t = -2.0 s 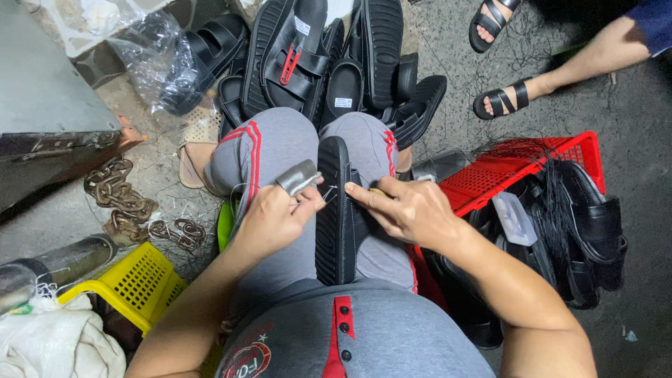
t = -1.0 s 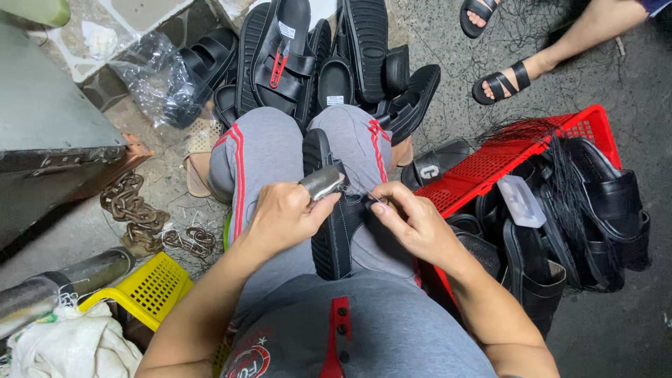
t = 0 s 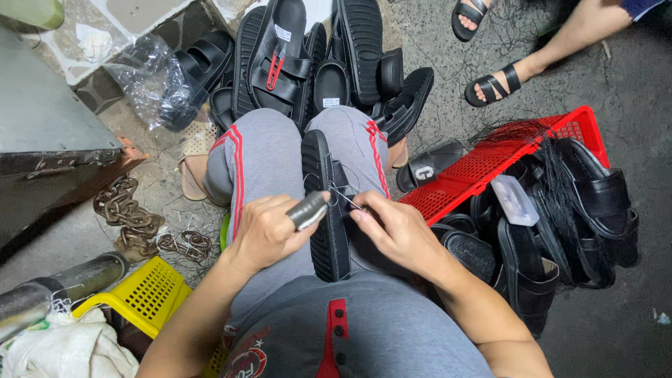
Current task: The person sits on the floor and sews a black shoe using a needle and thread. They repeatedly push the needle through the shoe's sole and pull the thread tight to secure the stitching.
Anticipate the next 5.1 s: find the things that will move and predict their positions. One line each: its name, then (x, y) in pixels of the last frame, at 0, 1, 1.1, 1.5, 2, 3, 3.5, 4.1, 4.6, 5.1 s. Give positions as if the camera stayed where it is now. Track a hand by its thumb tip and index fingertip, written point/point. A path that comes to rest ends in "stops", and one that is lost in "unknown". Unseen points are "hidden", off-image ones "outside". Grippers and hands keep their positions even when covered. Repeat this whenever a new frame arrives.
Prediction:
wooden-handled sewing awl: (361, 209) (363, 210) (364, 205) (365, 208) (375, 249) (364, 196) (364, 171) (364, 179) (365, 186) (362, 175)
thin sewing thread: (336, 194) (308, 185) (311, 183) (317, 185) (336, 199) (332, 177) (325, 165) (313, 179) hidden hidden
left hand: (323, 215)/(296, 226) (325, 210)/(288, 222) (325, 210)/(287, 222) (309, 211)/(276, 227) (293, 210)/(272, 231) (299, 203)/(307, 202) (298, 31)/(314, 72) (251, 123)/(225, 105) (329, 204)/(320, 131) (334, 201)/(319, 131)
right hand: (357, 215)/(352, 206) (368, 216)/(358, 214) (364, 213)/(358, 209) (365, 216)/(360, 209) (387, 252)/(375, 248) (347, 216)/(346, 210) (341, 192)/(345, 190) (402, 165)/(389, 141) (357, 192)/(332, 174) (363, 189)/(336, 174)

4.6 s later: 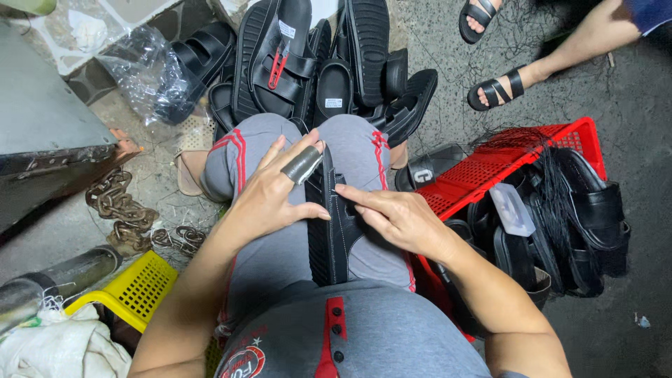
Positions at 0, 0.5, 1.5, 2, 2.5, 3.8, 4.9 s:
wooden-handled sewing awl: (368, 202) (365, 190) (351, 193) (354, 190) (356, 191) (375, 214) (384, 226)
thin sewing thread: hidden hidden (291, 198) (312, 190) (312, 199) (349, 202) (333, 201)
left hand: (330, 218)/(324, 144) (335, 214)/(323, 143) (261, 202)/(264, 194) (216, 135)/(224, 125) (279, 210)/(289, 207) (332, 200)/(311, 209) (317, 220)/(291, 230)
right hand: (360, 207)/(335, 188) (366, 205)/(338, 188) (344, 202)/(329, 191) (348, 200)/(331, 190) (350, 203)/(333, 190) (381, 221)/(363, 207) (402, 226)/(388, 218)

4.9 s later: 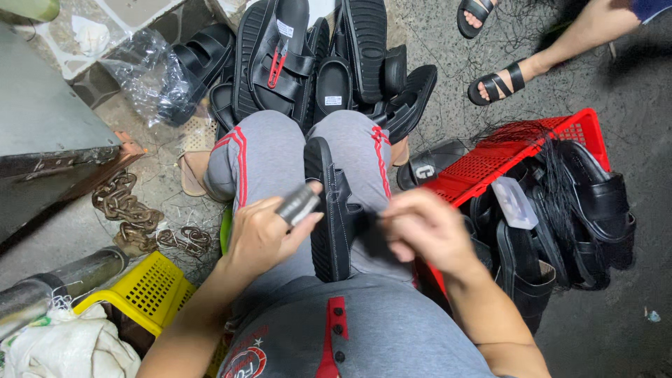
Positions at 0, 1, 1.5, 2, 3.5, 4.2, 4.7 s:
wooden-handled sewing awl: (384, 217) (356, 175) (362, 186) (362, 177) (367, 177) (377, 190) (370, 196)
thin sewing thread: (334, 194) (326, 142) (314, 174) hidden (325, 177) (352, 187) (339, 189)
left hand: (319, 213)/(294, 224) (313, 14)/(316, 24) (304, 170)/(289, 107) (334, 204)/(324, 130) (310, 179)/(296, 185) (337, 195)/(309, 211) (323, 215)/(300, 221)
right hand: (402, 217)/(388, 209) (336, 186)/(339, 187) (360, 198)/(339, 175) (367, 188)/(336, 175) (384, 187)/(353, 177) (377, 198)/(364, 189) (368, 202)/(354, 194)

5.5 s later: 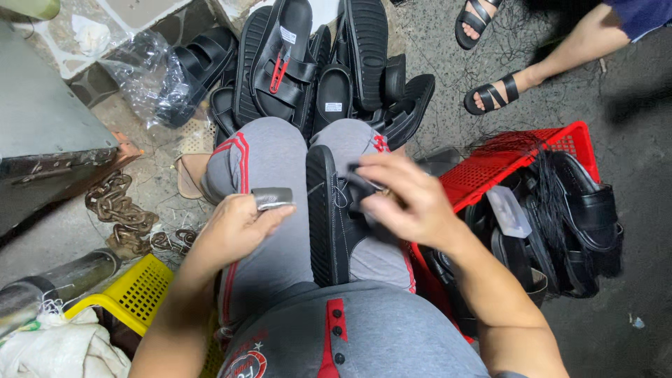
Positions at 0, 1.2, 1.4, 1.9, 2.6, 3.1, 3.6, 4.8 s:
wooden-handled sewing awl: (380, 193) (366, 189) (363, 187) (364, 178) (356, 177) (355, 179) (361, 176) (377, 198)
thin sewing thread: (340, 194) (317, 180) (316, 178) (315, 177) (315, 176) (316, 184) (320, 184) (351, 186)
left hand: (287, 203)/(275, 220) (265, 137)/(243, 113) (313, 189)/(300, 119) (334, 201)/(329, 137) (335, 198)/(321, 138) (305, 202)/(315, 185) (312, 187)/(312, 187) (285, 189)/(257, 212)
right hand: (376, 192)/(364, 171) (366, 200)/(346, 175) (365, 197)/(341, 175) (373, 187)/(340, 174) (346, 188)/(333, 181) (352, 189)/(336, 181) (368, 189)/(341, 176) (378, 201)/(365, 196)

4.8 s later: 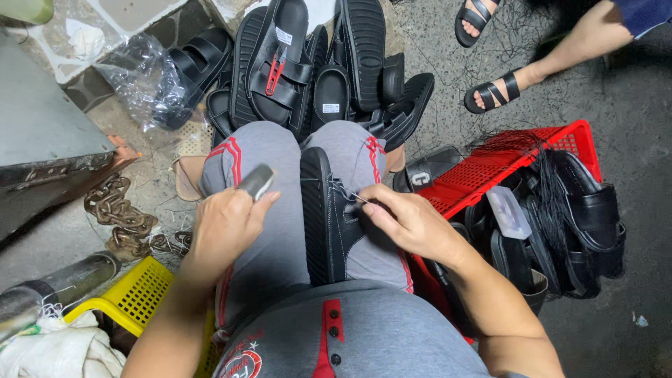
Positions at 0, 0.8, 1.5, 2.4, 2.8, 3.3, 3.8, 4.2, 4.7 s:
black sandal with white stitching: (328, 217) (325, 217) (326, 213) (325, 212) (322, 208) (324, 208) (320, 210) (316, 212) (314, 213)
wooden-handled sewing awl: (368, 203) (364, 189) (360, 172) (358, 173) (360, 167) (357, 169) (344, 167) (338, 165) (338, 165)
thin sewing thread: (342, 191) (336, 185) (339, 178) hidden hidden hidden hidden hidden (300, 183)
left hand: (276, 194)/(247, 218) (310, 73)/(325, 86) (246, 40)/(251, 51) (329, 206)/(320, 145) (328, 202)/(317, 144) (330, 200)/(318, 144) (326, 203)/(313, 146) (311, 194)/(291, 167) (288, 193)/(293, 182)
right hand: (369, 206)/(356, 202) (353, 198)/(352, 195) (353, 179)/(341, 151) (359, 178)/(328, 172) (357, 176)/(327, 173) (364, 175)/(327, 175) (360, 176)/(324, 173) (338, 176)/(316, 172) (338, 177)/(318, 175)

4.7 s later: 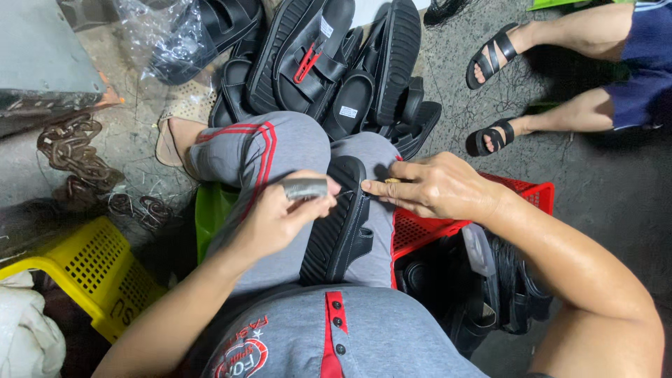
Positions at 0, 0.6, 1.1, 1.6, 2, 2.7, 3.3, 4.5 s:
black sandal with white stitching: (337, 222) (337, 221) (340, 221) (343, 220) (343, 219) (349, 220) (344, 222) (358, 222)
wooden-handled sewing awl: (390, 186) (390, 185) (391, 187) (394, 187) (415, 198) (394, 219) (396, 223) (409, 197)
thin sewing thread: (343, 193) (344, 194) (347, 201) (349, 199) (373, 197) (383, 196) (375, 206) (381, 172)
left hand: (333, 201)/(339, 191) (333, 194)/(335, 190) (343, 212)/(342, 217) (347, 204)/(349, 206) (311, 177)/(297, 190) (365, 193)/(332, 211) (318, 203)/(282, 215) (429, 43)/(430, 63)
right hand: (387, 198)/(367, 191) (384, 198)/(366, 191) (385, 199)/(366, 190) (393, 201)/(365, 191) (432, 210)/(401, 192) (390, 227)/(384, 221) (392, 229)/(385, 224) (383, 205)/(392, 206)

